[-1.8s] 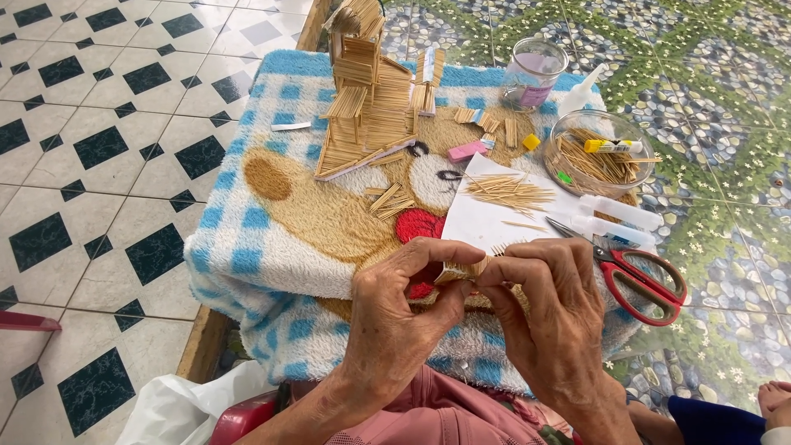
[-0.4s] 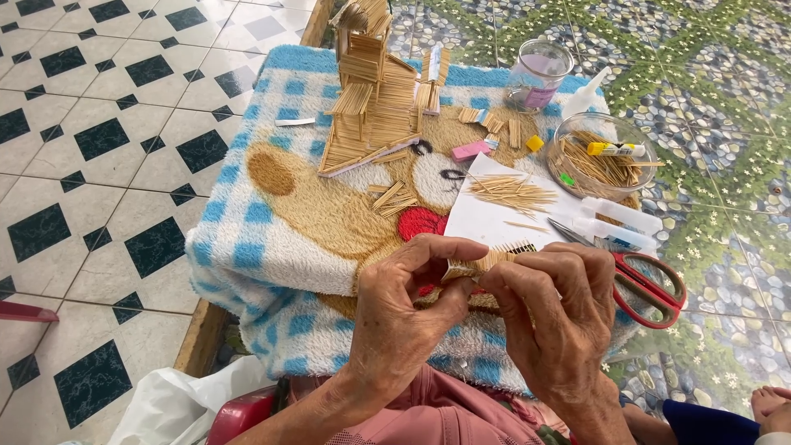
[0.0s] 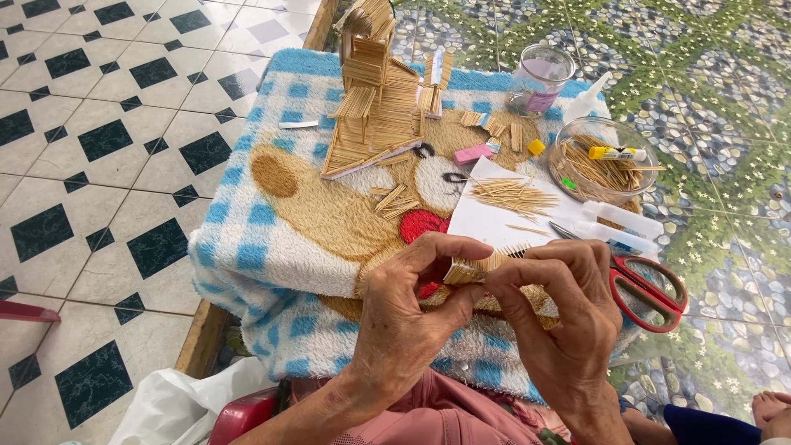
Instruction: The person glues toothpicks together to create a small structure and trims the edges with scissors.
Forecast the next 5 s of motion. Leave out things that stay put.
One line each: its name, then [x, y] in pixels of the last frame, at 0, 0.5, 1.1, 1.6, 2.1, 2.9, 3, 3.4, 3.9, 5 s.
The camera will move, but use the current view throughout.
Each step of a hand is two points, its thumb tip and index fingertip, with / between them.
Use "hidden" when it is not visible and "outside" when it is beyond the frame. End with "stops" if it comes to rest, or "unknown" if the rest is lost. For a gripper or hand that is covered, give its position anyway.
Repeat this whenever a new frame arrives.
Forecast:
small glued toothpick panel: [475, 268] [469, 260] [469, 257] [482, 265] [488, 273] [493, 284] [492, 278] [492, 280] [492, 281] [489, 273]
left hand: [487, 302]/[485, 254] [473, 286]/[468, 238] [471, 287]/[464, 228] [472, 300]/[475, 240] [474, 301]/[475, 246] [503, 317]/[495, 294] [500, 312]/[494, 286] [500, 310]/[501, 283] [499, 312]/[501, 289] [496, 306]/[494, 285]
right hand: [485, 287]/[498, 282] [494, 291]/[507, 286] [543, 318]/[571, 305] [543, 323]/[591, 282] [573, 287]/[564, 252] [545, 284]/[524, 285] [537, 287]/[535, 262] [505, 308]/[529, 290] [505, 302]/[525, 291] [508, 302]/[519, 285]

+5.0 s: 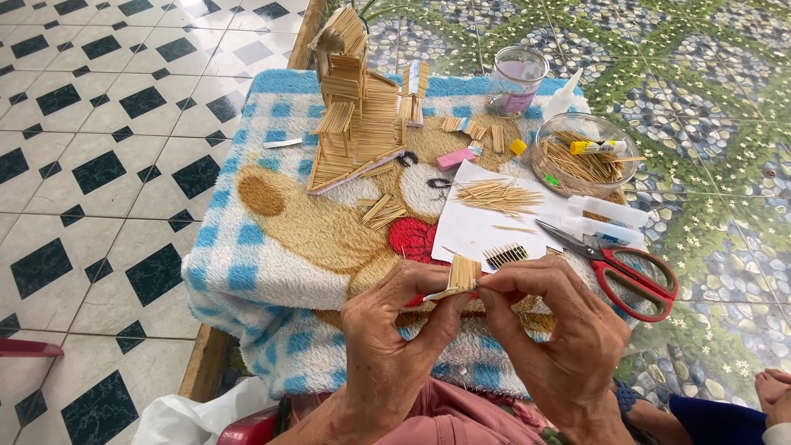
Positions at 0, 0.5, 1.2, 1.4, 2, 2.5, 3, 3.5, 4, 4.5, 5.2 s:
small glued toothpick panel: [461, 277] [459, 264] [442, 252] [441, 250] [444, 254] [444, 249] [462, 268] [431, 242] [443, 248] [458, 261] [465, 266]
red-handled scissors: [602, 258] [602, 258] [602, 258] [602, 258] [626, 286] [570, 319] [574, 276] [505, 322] [494, 314] [499, 314] [507, 319]
left hand: [469, 309]/[464, 289] [465, 306]/[459, 283] [449, 288]/[451, 254] [444, 283]/[450, 259] [443, 283]/[444, 264] [445, 281]/[440, 252] [462, 295]/[457, 273] [434, 273]/[426, 240] [452, 281]/[443, 248] [464, 291]/[449, 256] [471, 296]/[455, 263]
right hand: [484, 304]/[491, 287] [488, 300]/[494, 287] [583, 248]/[598, 234] [656, 271]/[640, 255] [643, 352]/[646, 320] [548, 373]/[555, 335] [534, 344]/[535, 292] [487, 391]/[506, 353] [475, 389]/[485, 332] [475, 400]/[489, 329] [473, 389]/[497, 336]

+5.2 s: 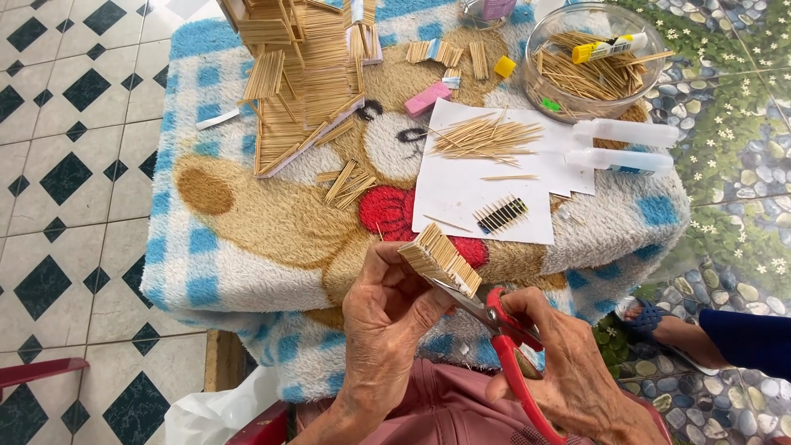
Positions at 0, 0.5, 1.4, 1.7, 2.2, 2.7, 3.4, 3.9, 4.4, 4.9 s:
small glued toothpick panel: [441, 260] [443, 258] [454, 253] [446, 262] [463, 235] [463, 238] [461, 241] [473, 238] [483, 235] [488, 237]
red-handled scissors: [499, 328] [500, 324] [519, 300] [512, 299] [518, 298] [512, 321] [509, 328] [519, 327] [526, 325] [526, 328]
left hand: [453, 298]/[428, 257] [454, 296]/[433, 258] [438, 283]/[418, 266] [435, 287]/[428, 284] [353, 242]/[358, 258] [393, 266]/[384, 301] [418, 289]/[406, 319] [418, 295]/[390, 323] [431, 324]/[404, 324] [406, 279]/[406, 339]
right hand: [475, 391]/[500, 316] [479, 378]/[499, 319] [485, 339]/[538, 284] [504, 329]/[537, 283] [490, 350]/[523, 285] [514, 365]/[498, 313] [504, 359]/[495, 316] [517, 355]/[497, 311] [523, 352]/[501, 303] [529, 363]/[502, 299]

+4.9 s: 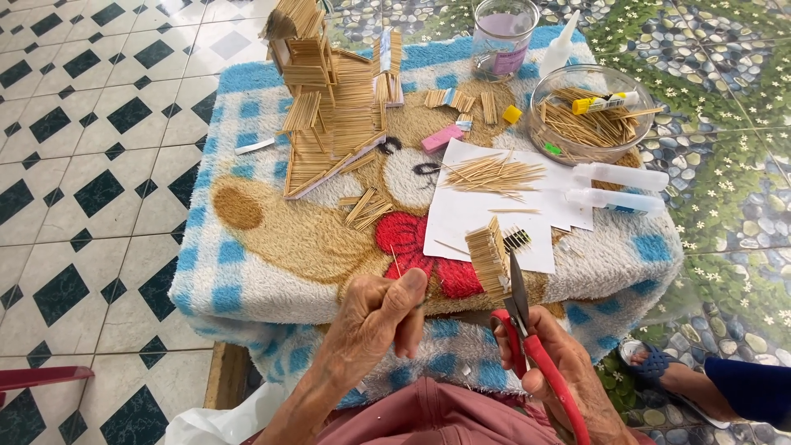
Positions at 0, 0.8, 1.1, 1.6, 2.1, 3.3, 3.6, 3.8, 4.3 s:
small glued toothpick panel: [489, 257] [448, 277] [447, 280] [442, 281] [437, 260] [410, 272] [409, 272] [412, 272] [417, 271]
red-handled scissors: [522, 329] [495, 345] [497, 351] [497, 354] [482, 329] [452, 331] stops
left hand: [416, 284]/[414, 341] [457, 308]/[424, 231] [459, 314]/[423, 231] [454, 315]/[419, 232] [443, 281]/[420, 225] [428, 292]/[399, 253] [427, 292]/[393, 248] [423, 288]/[396, 246] [429, 294]/[399, 255]
right hand: [525, 371]/[502, 317] [490, 427]/[493, 333] [499, 435]/[496, 348] [488, 400]/[496, 365] [458, 367]/[482, 337] [465, 389]/[447, 342] [457, 374]/[457, 352] [444, 363]/[451, 347] [464, 377]/[444, 338]

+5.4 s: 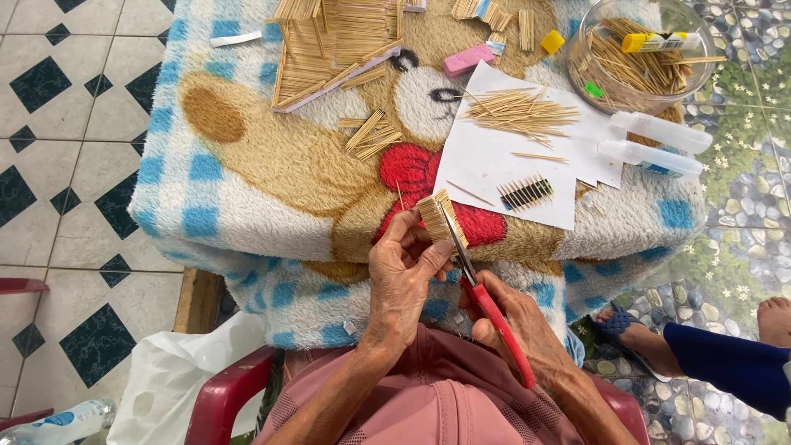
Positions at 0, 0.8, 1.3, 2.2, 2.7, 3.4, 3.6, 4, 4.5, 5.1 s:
small glued toothpick panel: [441, 222] [441, 223] [445, 225] [455, 233] [458, 227] [456, 217] [438, 211] [444, 215] [458, 227] [461, 220]
red-handled scissors: [473, 284] [474, 284] [477, 285] [490, 300] [491, 299] [490, 297] [488, 299] [488, 301] [490, 301] [492, 294]
left hand: [452, 248]/[438, 214] [453, 247]/[439, 215] [459, 252]/[439, 209] [459, 253]/[454, 206] [472, 268]/[458, 214] [459, 252]/[460, 245] [445, 244]/[438, 236] [452, 249]/[447, 244] [466, 261]/[462, 249] [463, 253]/[459, 242]
right hand: [481, 332]/[468, 308] [467, 310]/[479, 317] [481, 323]/[465, 309] [507, 349]/[461, 312] [516, 350]/[461, 314] [503, 363]/[470, 312] [479, 367]/[475, 308] [464, 368]/[487, 307] [465, 363]/[491, 314] [463, 329]/[496, 317]

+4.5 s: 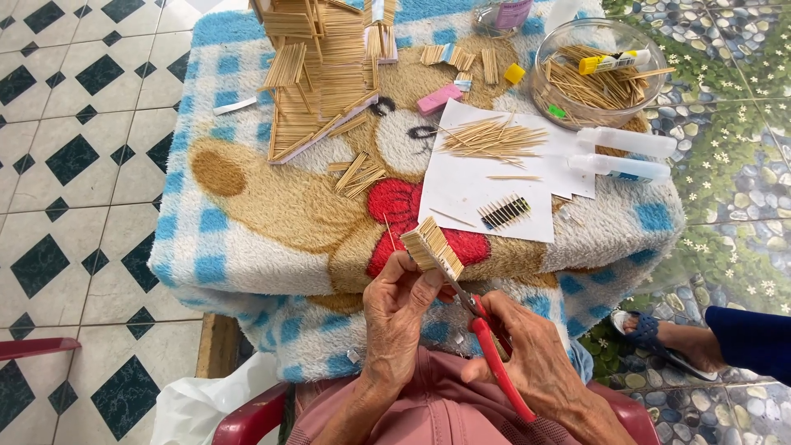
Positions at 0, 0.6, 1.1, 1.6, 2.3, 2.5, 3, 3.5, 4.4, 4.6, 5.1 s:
small glued toothpick panel: [431, 250] [435, 243] [429, 210] [389, 223] [396, 243] [396, 242] [399, 243] [418, 229] [500, 209] [506, 215] [518, 223]
red-handled scissors: [476, 316] [479, 310] [466, 274] [428, 284] [429, 293] [431, 295] [433, 296] [444, 282] [489, 272] [494, 273] [497, 275]
left hand: [440, 280]/[438, 269] [438, 273]/[437, 263] [436, 233]/[435, 224] [392, 247]/[393, 239] [401, 261]/[407, 254] [401, 263]/[408, 256] [403, 260]/[410, 256] [399, 265]/[407, 256] [420, 305]/[422, 327] [419, 307]/[417, 329] [430, 306]/[431, 312]
right hand: [455, 379]/[481, 330] [453, 346]/[487, 332] [443, 311]/[465, 304] [410, 326]/[431, 307] [411, 339]/[435, 307] [412, 324]/[438, 310] [417, 320]/[439, 315] [428, 310]/[441, 307] [454, 295]/[454, 276] [455, 297]/[460, 277] [454, 294]/[466, 275]

